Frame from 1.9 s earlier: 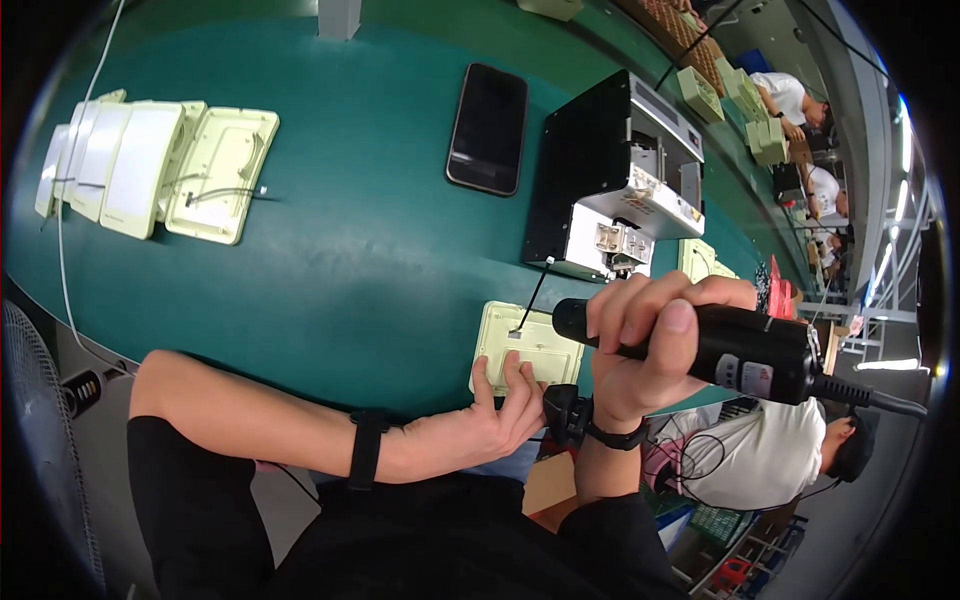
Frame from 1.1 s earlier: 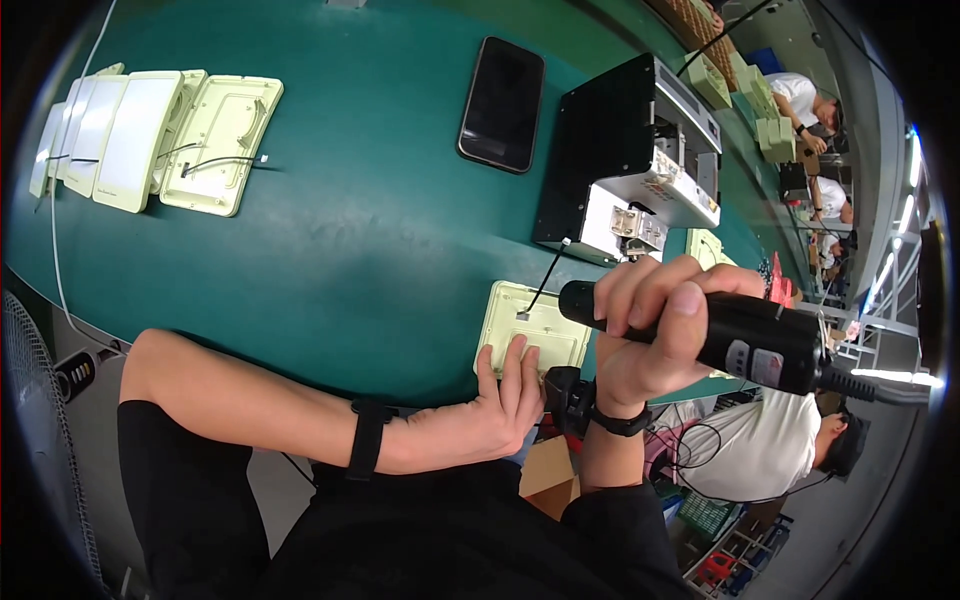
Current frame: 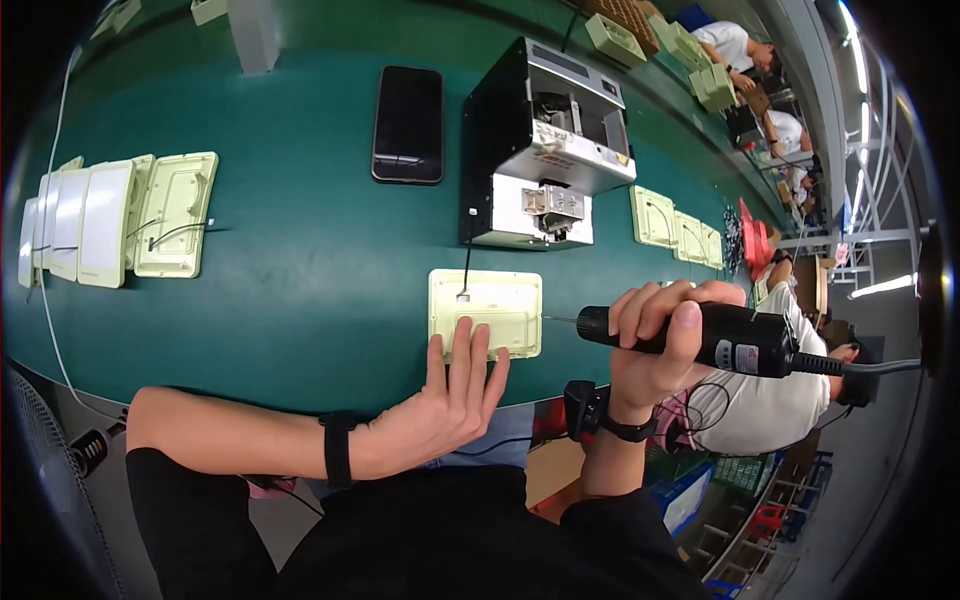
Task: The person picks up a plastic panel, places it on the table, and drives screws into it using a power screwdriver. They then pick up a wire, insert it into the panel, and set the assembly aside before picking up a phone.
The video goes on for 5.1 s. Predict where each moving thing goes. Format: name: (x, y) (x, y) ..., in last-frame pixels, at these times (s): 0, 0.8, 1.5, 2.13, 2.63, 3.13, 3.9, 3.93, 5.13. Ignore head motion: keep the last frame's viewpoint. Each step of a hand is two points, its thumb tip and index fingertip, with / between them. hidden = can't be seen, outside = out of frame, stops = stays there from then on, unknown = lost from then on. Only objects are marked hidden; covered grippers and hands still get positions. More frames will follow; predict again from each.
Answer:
black power screwdriver: (698, 333) (669, 328) (734, 213) (621, 312) (597, 306) (772, 289) (672, 396) (672, 393) (714, 328)
left hand: (470, 393)/(491, 347) (478, 386)/(493, 340) (472, 386)/(499, 341) (479, 390)/(499, 343) (470, 398)/(470, 355) (483, 380)/(502, 331) (444, 349)/(495, 293) (443, 351)/(495, 294) (441, 350)/(493, 283)
right hand: (692, 306)/(701, 289) (673, 303)/(681, 293) (730, 167)/(730, 152) (592, 295)/(614, 247) (531, 281)/(565, 250) (757, 244)/(768, 230) (670, 396)/(674, 361) (667, 393)/(672, 357) (720, 300)/(736, 269)

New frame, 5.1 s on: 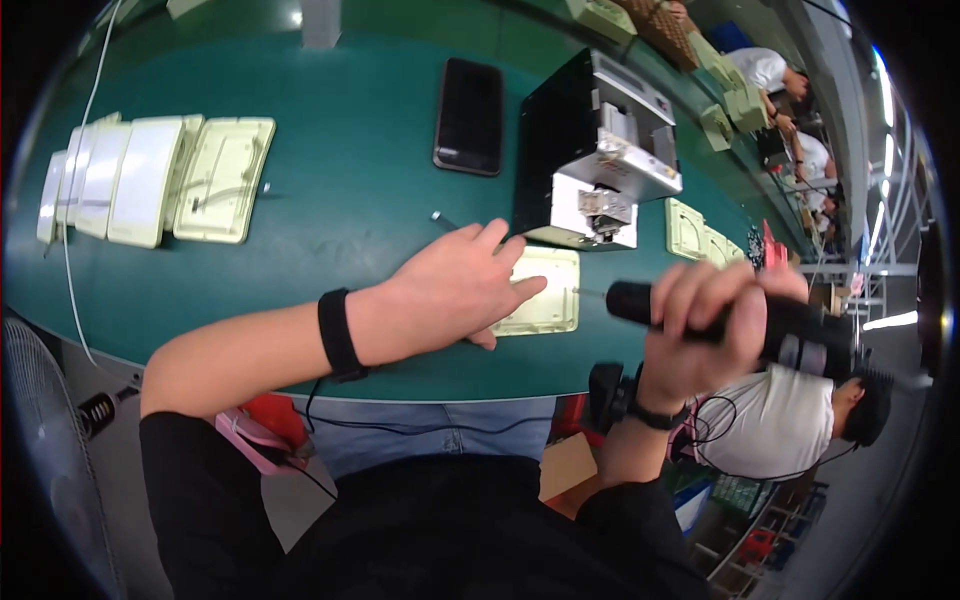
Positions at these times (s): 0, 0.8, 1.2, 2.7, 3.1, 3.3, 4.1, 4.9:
black power screwdriver: (742, 324) (649, 377) (747, 442) (775, 439) (776, 274) (761, 245) (754, 231) (707, 301)
pale green plastic panel with wire: (531, 291) (535, 283) (471, 261) (203, 179) stops
pale green plastic panel with wire: (702, 314) (702, 314) (702, 314) (585, 325) (521, 313) (534, 312) (544, 305) (544, 298)
left hand: (479, 336)/(534, 276) (497, 331)/(538, 270) (416, 303)/(406, 270) (556, 375)/(556, 346) (501, 387)/(517, 353) (504, 388)/(530, 353) stops
right hand: (748, 299)/(762, 274) (607, 346)/(645, 324) (768, 436)/(772, 405) (799, 474)/(811, 428) (783, 242)/(791, 223) (764, 213)/(774, 198) (765, 195)/(771, 181) (690, 273)/(706, 264)

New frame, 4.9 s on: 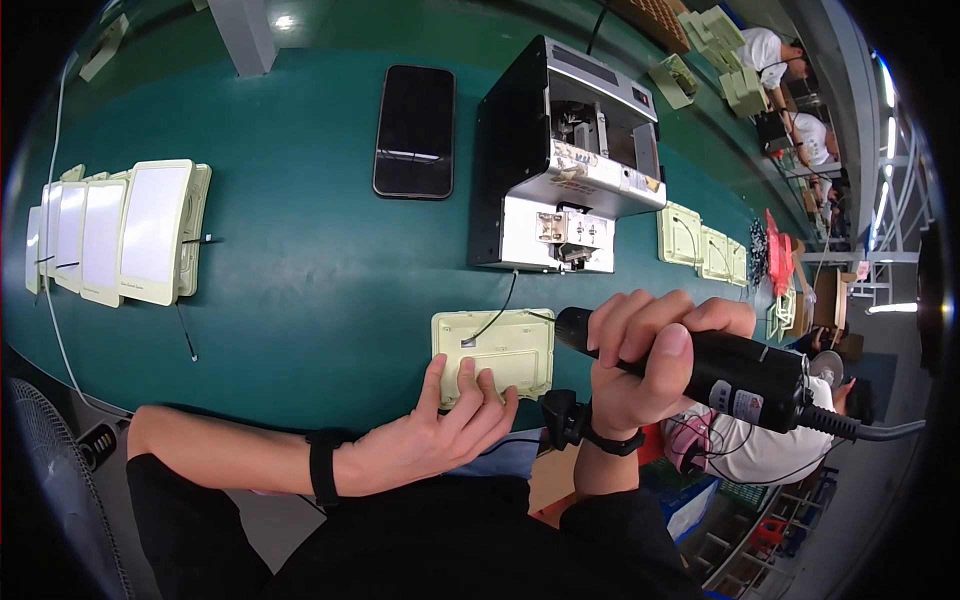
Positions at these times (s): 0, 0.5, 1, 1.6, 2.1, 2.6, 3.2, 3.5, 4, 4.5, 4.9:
black power screwdriver: (694, 361) (687, 346) (683, 294) (693, 414) (698, 395) (831, 311) (738, 392) (625, 379) (623, 371) (616, 359) (651, 367)
pale green plastic panel with wire: (492, 355) (493, 355) (514, 365) (551, 542) (559, 585) (516, 545) outside (536, 516) (551, 502) (563, 499) outside
left hand: (470, 421)/(503, 387) (469, 417)/(494, 387) (472, 408)/(501, 377) (382, 438)/(398, 412) (345, 359)/(356, 318) (403, 416)/(380, 317) (408, 437)/(371, 313) (448, 462)/(400, 325) (458, 451)/(417, 324) (465, 442)/(425, 319) (430, 409)/(393, 305)
right hand: (674, 328)/(698, 310) (670, 316)/(692, 295) (612, 266)/(650, 250) (671, 392)/(686, 376) (687, 372)/(700, 355) (889, 321)/(884, 281) (664, 400)/(714, 343) (555, 407)/(603, 323) (562, 415)/(598, 291) (558, 403)/(590, 289) (613, 376)/(639, 308)

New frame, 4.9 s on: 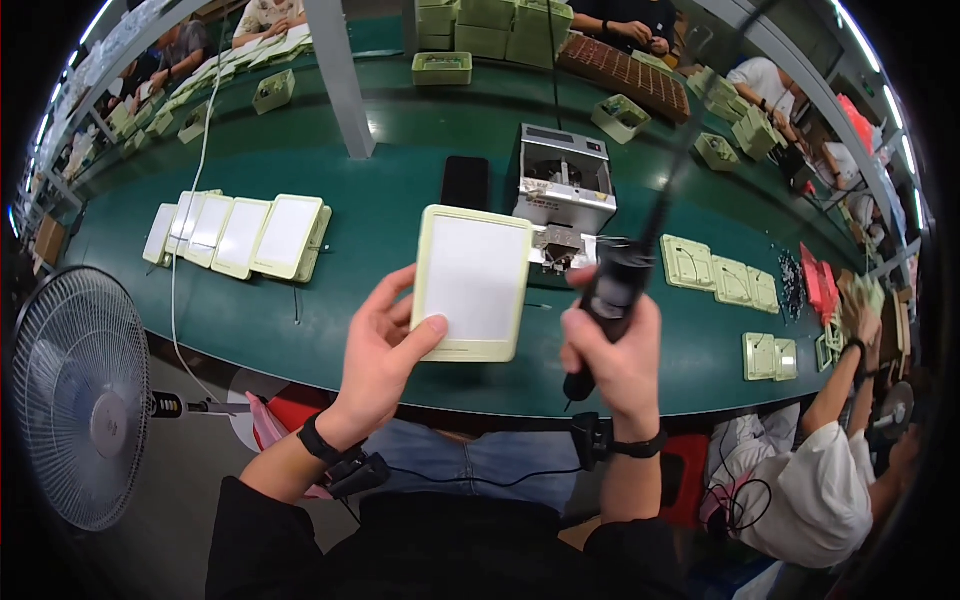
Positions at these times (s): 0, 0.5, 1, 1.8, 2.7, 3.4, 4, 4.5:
black power screwdriver: (607, 307) (672, 207) (666, 206) (665, 210) (626, 226) (577, 274) (624, 299) (641, 213)
pale green plastic panel with wire: (471, 283) (511, 358) (517, 358) (522, 379) (529, 371) (523, 366) (529, 360) (522, 348)
left hand: (447, 328)/(435, 271) (488, 402)/(512, 379) (512, 384)/(530, 328) (508, 404)/(541, 369) (518, 406)/(537, 371) (524, 409)/(521, 379) (532, 399)/(532, 366) (522, 395)/(520, 372)
right hand: (574, 311)/(588, 264) (648, 185)/(652, 185) (632, 187)/(639, 190) (640, 181)/(638, 204) (633, 194)/(642, 177) (551, 263)/(573, 258) (634, 270)/(641, 247) (632, 183)/(648, 169)

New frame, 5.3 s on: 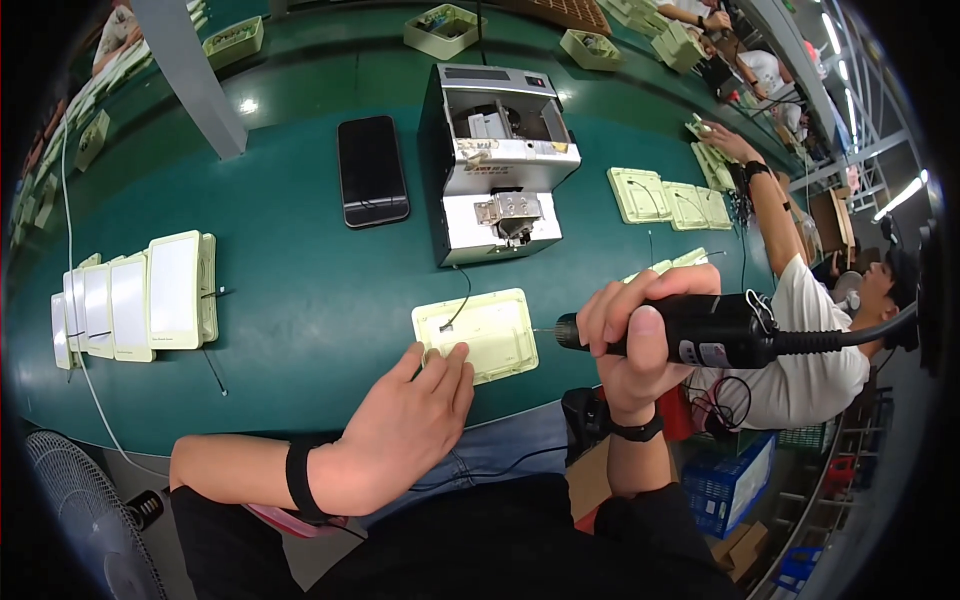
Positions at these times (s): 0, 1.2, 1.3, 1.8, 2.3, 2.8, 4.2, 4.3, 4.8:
black power screwdriver: (678, 330) (693, 196) (655, 170) (647, 167) (499, 359) (475, 343) (698, 331) (690, 353) (645, 365)
pale green plastic panel with wire: (475, 337) (432, 346) (409, 349) (391, 343) (389, 347) (390, 340) (417, 310) (413, 311) (428, 297)
left hand: (437, 408)/(459, 366) (471, 418)/(483, 373) (470, 418)/(486, 370) (472, 417)/(496, 369) (476, 422)/(499, 374) (474, 424)/(495, 375) (459, 381)/(466, 297) (459, 381)/(467, 298) (446, 384)/(472, 302)
right hand: (644, 314)/(663, 289) (666, 157)/(674, 136) (639, 131)/(646, 112) (660, 120)/(660, 101) (490, 362)/(507, 296) (429, 346)/(469, 298) (713, 292)/(702, 261) (709, 327)/(701, 291) (630, 359)/(642, 330)

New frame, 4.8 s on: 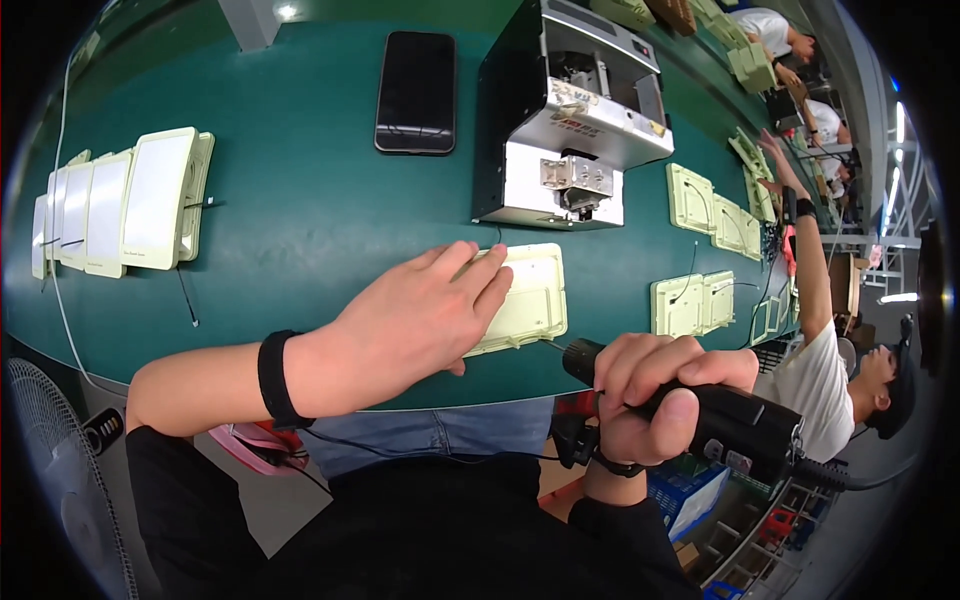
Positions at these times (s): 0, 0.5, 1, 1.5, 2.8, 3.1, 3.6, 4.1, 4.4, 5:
black power screwdriver: (693, 408) (771, 417) (730, 411) (630, 449) (729, 498) (748, 482) (769, 552) (831, 267) (744, 277) (683, 315)
pale green plastic panel with wire: (513, 298) (512, 300) (511, 297) (507, 301) (223, 186) (148, 169) (146, 180) stops
pale green plastic panel with wire: (677, 306) (677, 306) (677, 306) (677, 306) (677, 306) (677, 306) (683, 311) (506, 324) (482, 333) (488, 336)
left hand: (447, 355)/(500, 271) (445, 346)/(498, 268) (447, 349)/(494, 271) (447, 351)/(493, 277) (251, 241)/(209, 184) (199, 195)/(170, 144) (646, 368)/(681, 321) (476, 393)/(508, 356) stops
right hand: (685, 401)/(696, 366) (790, 394)/(800, 341) (773, 403)/(768, 356) (613, 464)/(648, 402) (736, 517)/(754, 466) (732, 510)/(755, 464) (742, 575)/(763, 543) (837, 231)/(832, 196) (791, 254)/(784, 216) (692, 301)/(694, 257)

